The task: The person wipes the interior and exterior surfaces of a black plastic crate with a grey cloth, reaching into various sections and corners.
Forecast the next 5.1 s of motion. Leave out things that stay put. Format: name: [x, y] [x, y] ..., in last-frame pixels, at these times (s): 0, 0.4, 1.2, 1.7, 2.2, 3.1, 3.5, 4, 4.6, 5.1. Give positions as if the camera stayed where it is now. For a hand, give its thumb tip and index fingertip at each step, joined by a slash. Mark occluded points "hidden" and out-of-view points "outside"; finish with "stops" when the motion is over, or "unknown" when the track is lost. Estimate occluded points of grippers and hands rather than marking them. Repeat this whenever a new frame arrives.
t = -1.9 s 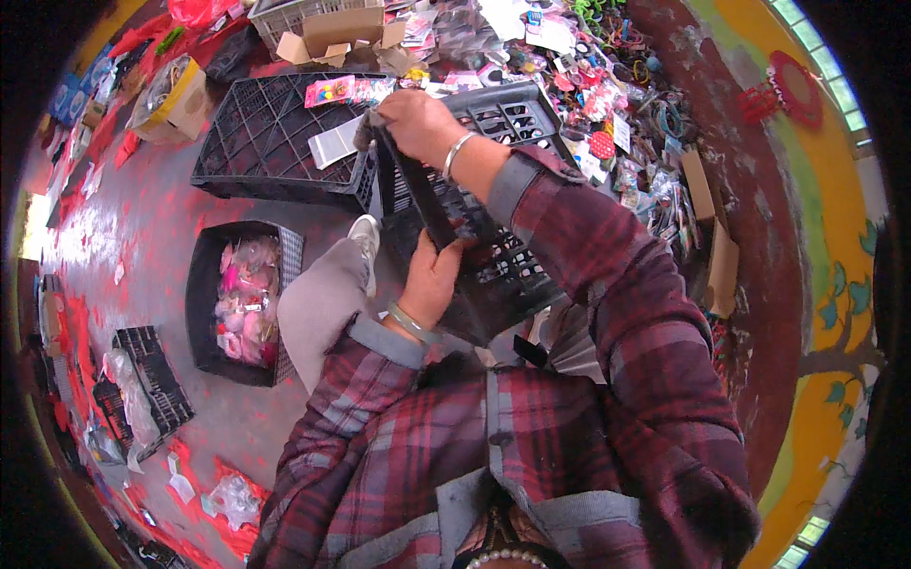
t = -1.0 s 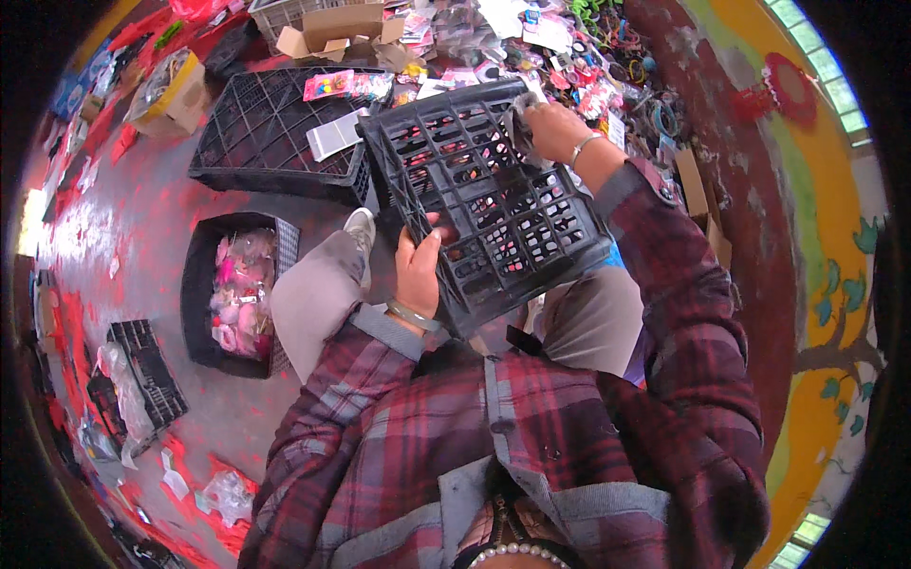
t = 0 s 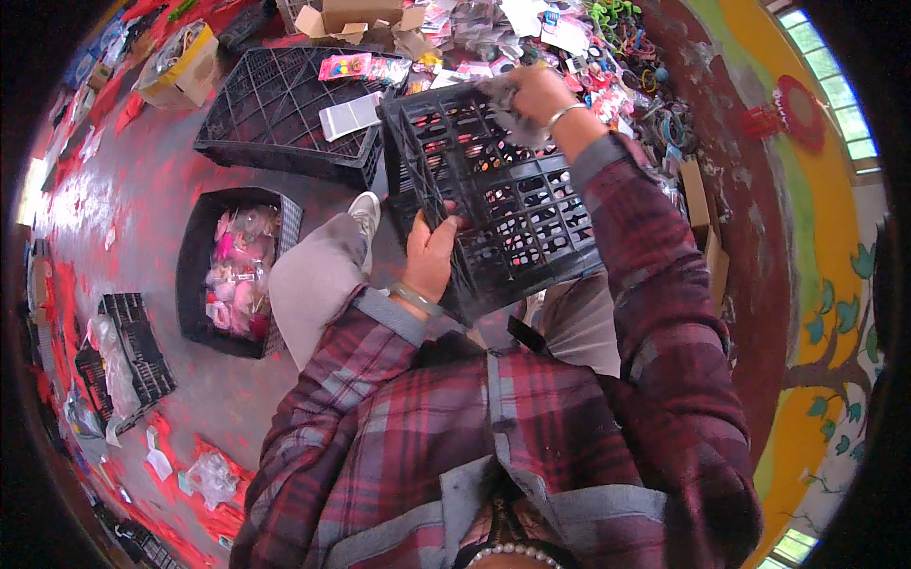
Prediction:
grey cloth: [512, 102] [418, 95] [545, 243] [578, 194] [608, 181] [480, 173] [449, 149] [443, 165] [465, 169] [482, 251]
left hand: [450, 221]/[453, 209] [445, 218]/[454, 205] [419, 204]/[448, 199] [421, 203]/[447, 201] [417, 202]/[446, 194] [414, 194]/[442, 194] [423, 196]/[443, 195] [419, 194]/[437, 190] [423, 198]/[438, 199] [416, 192]/[445, 187]
right hand: [509, 94]/[504, 83] [439, 120]/[423, 107] [569, 279]/[558, 271] [599, 205]/[598, 179] [621, 187]/[625, 162] [468, 214]/[454, 190] [463, 160]/[452, 147] [466, 181]/[468, 176] [467, 187]/[474, 174] [488, 296]/[474, 282]

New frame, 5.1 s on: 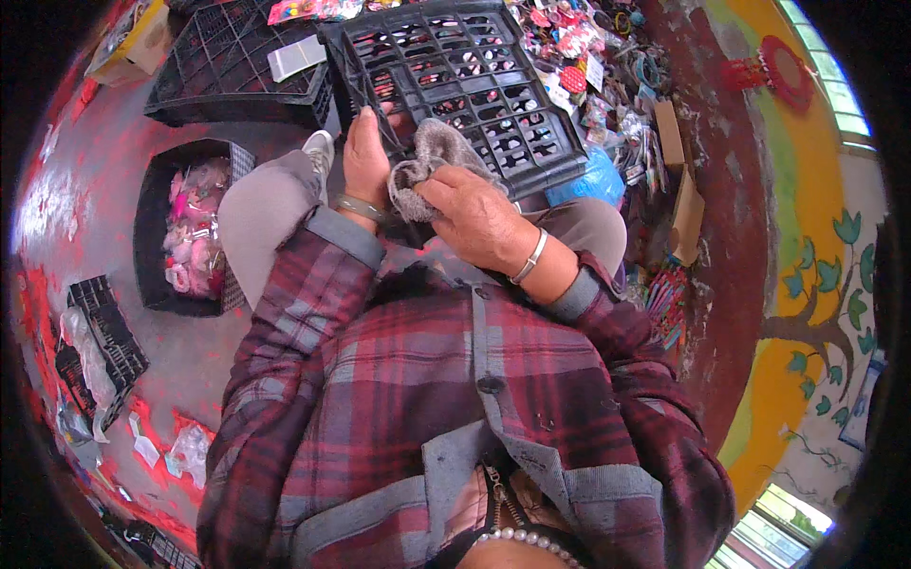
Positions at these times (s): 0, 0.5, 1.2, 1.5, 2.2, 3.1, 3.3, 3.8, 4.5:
black plastic crate: [453, 111] [443, 118] [452, 112] [454, 110] [450, 111] [449, 100] [451, 100] [445, 102] [473, 110]
grey cloth: [434, 164] [547, 137] [446, 173] [400, 159] [573, 134] [507, 27] [501, 21] [492, 19] [580, 58]
left hand: [364, 110]/[396, 104] [364, 110]/[395, 106] [364, 110]/[396, 107] [359, 110]/[397, 102] [364, 112]/[394, 103] [409, 128]/[408, 113] [410, 129]/[407, 115] [406, 130]/[405, 117] [416, 122]/[418, 110]
right hand: [443, 213]/[426, 199] [561, 174]/[547, 155] [456, 215]/[442, 192] [419, 202]/[399, 176] [588, 138]/[596, 107] [527, 10]/[527, 4] [513, 9]/outside [502, 8]/[514, 3] [610, 61]/[606, 47]

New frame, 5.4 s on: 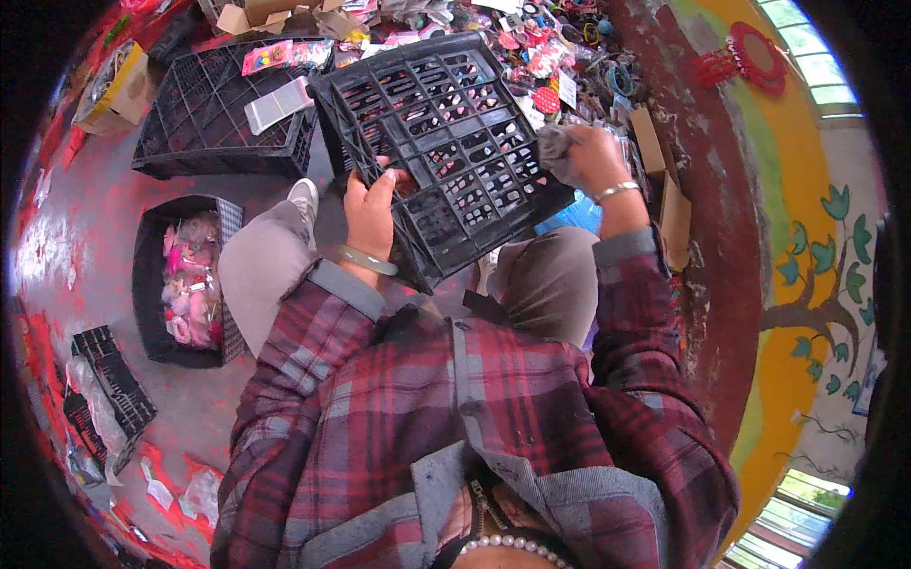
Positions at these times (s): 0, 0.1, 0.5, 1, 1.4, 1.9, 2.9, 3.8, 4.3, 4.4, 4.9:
grey cloth: [557, 152] [585, 166] [548, 161] [570, 186] [548, 156] [528, 125] [522, 108] [523, 109] [512, 109] [520, 114] [501, 38]
right hand: [580, 150]/[576, 143] [605, 160]/[604, 150] [551, 152]/[559, 150] [569, 178]/[578, 177] [555, 151]/[563, 152] [530, 121]/[538, 118] [528, 120]/[525, 116] [525, 85]/[530, 72] [515, 93]/[521, 90] [519, 100]/[524, 98] [512, 26]/[513, 13]

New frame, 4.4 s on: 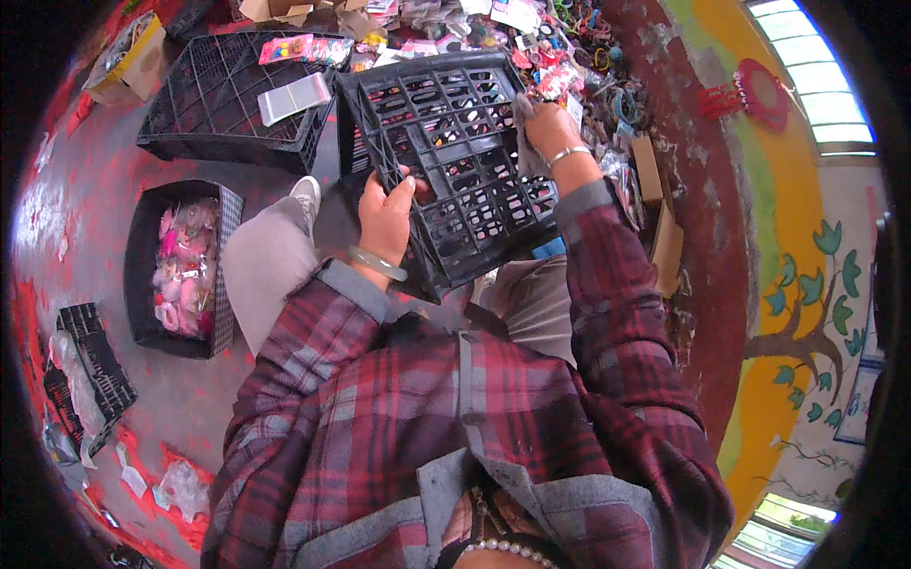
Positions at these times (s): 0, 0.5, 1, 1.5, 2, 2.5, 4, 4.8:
black plastic crate: [454, 171] [452, 162] [439, 174] [466, 165] [462, 174] [457, 169] [465, 153] [469, 154]
grey cloth: [528, 132] [518, 56] [359, 62] [459, 209] [578, 200] [542, 230] [519, 57] [508, 94]
left hand: [408, 181]/[405, 173] [404, 181]/[402, 172] [414, 188]/[414, 177] [384, 171]/[405, 168] [376, 170]/[404, 169] [434, 281]/[436, 264] [388, 66]/[427, 67] [391, 67]/[428, 73]
right hand: [529, 118]/[533, 117] [530, 46]/[531, 32] [368, 68]/[371, 70] [448, 262]/[435, 231] [580, 227]/[581, 205] [550, 211]/[549, 192] [467, 70]/[478, 38] [521, 85]/[544, 66]

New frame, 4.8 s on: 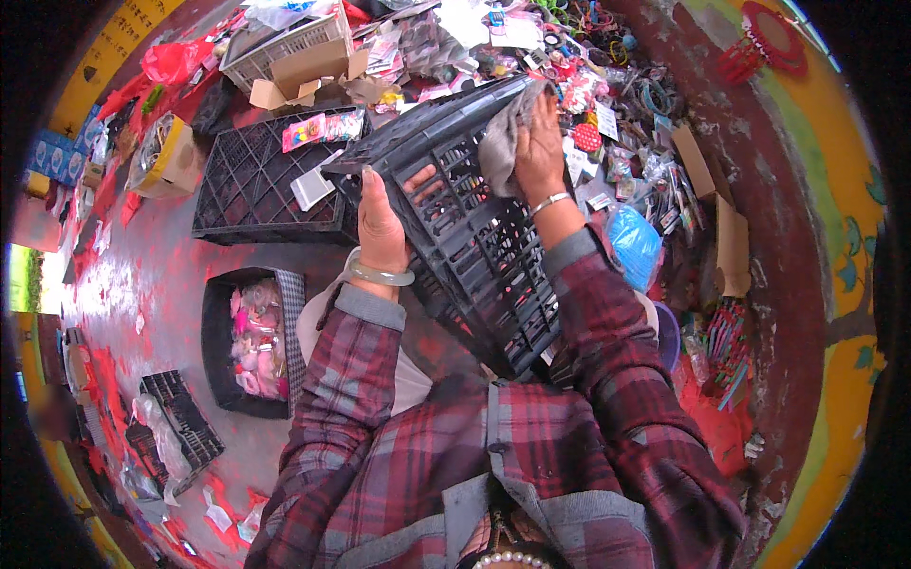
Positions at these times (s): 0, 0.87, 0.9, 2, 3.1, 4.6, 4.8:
black plastic crate: [467, 228] [484, 221] [486, 220] [478, 230] [480, 235] [488, 234] [493, 231]
grey cloth: [508, 139] [441, 167] [443, 166] [450, 150] [556, 167] [488, 211] [461, 223]
left hand: [359, 171]/[410, 152] [353, 175]/[400, 152] [353, 174]/[400, 152] [359, 177]/[409, 150] [417, 196]/[430, 174] [426, 184]/[450, 167] [428, 179]/[453, 160]
right hand: [517, 126]/[535, 96] [428, 229]/[407, 195] [430, 226]/[410, 193] [451, 181]/[443, 156] [556, 192]/[554, 168] [493, 242]/[487, 214] [475, 256]/[466, 229]

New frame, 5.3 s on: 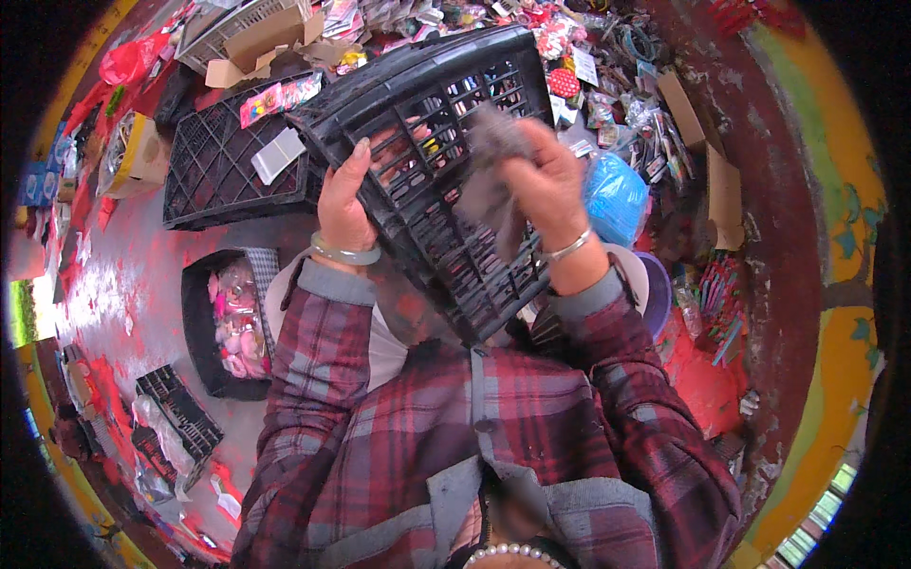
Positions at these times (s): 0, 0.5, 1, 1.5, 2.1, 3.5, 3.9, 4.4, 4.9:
black plastic crate: [444, 182] [435, 172] [428, 181] [432, 189] [431, 173] [435, 167] [437, 167] [430, 168] [431, 162]
grey cloth: [492, 174] [509, 133] [501, 97] [502, 160] [418, 155] [502, 103] [497, 115] [461, 128] [435, 149]
left hand: [360, 142]/[391, 118] [357, 144]/[383, 117] [353, 141]/[379, 119] [310, 137]/[375, 107] [294, 132]/[359, 106] [327, 123]/[367, 103] [329, 127]/[368, 104] stops
right hand: [506, 165]/[489, 133] [513, 123]/[516, 91] [502, 116]/[508, 80] [526, 171]/[527, 159] [428, 184]/[411, 161] [500, 118]/[508, 111] [499, 119]/[490, 101] [465, 148]/[455, 126] [442, 176]/[432, 150]

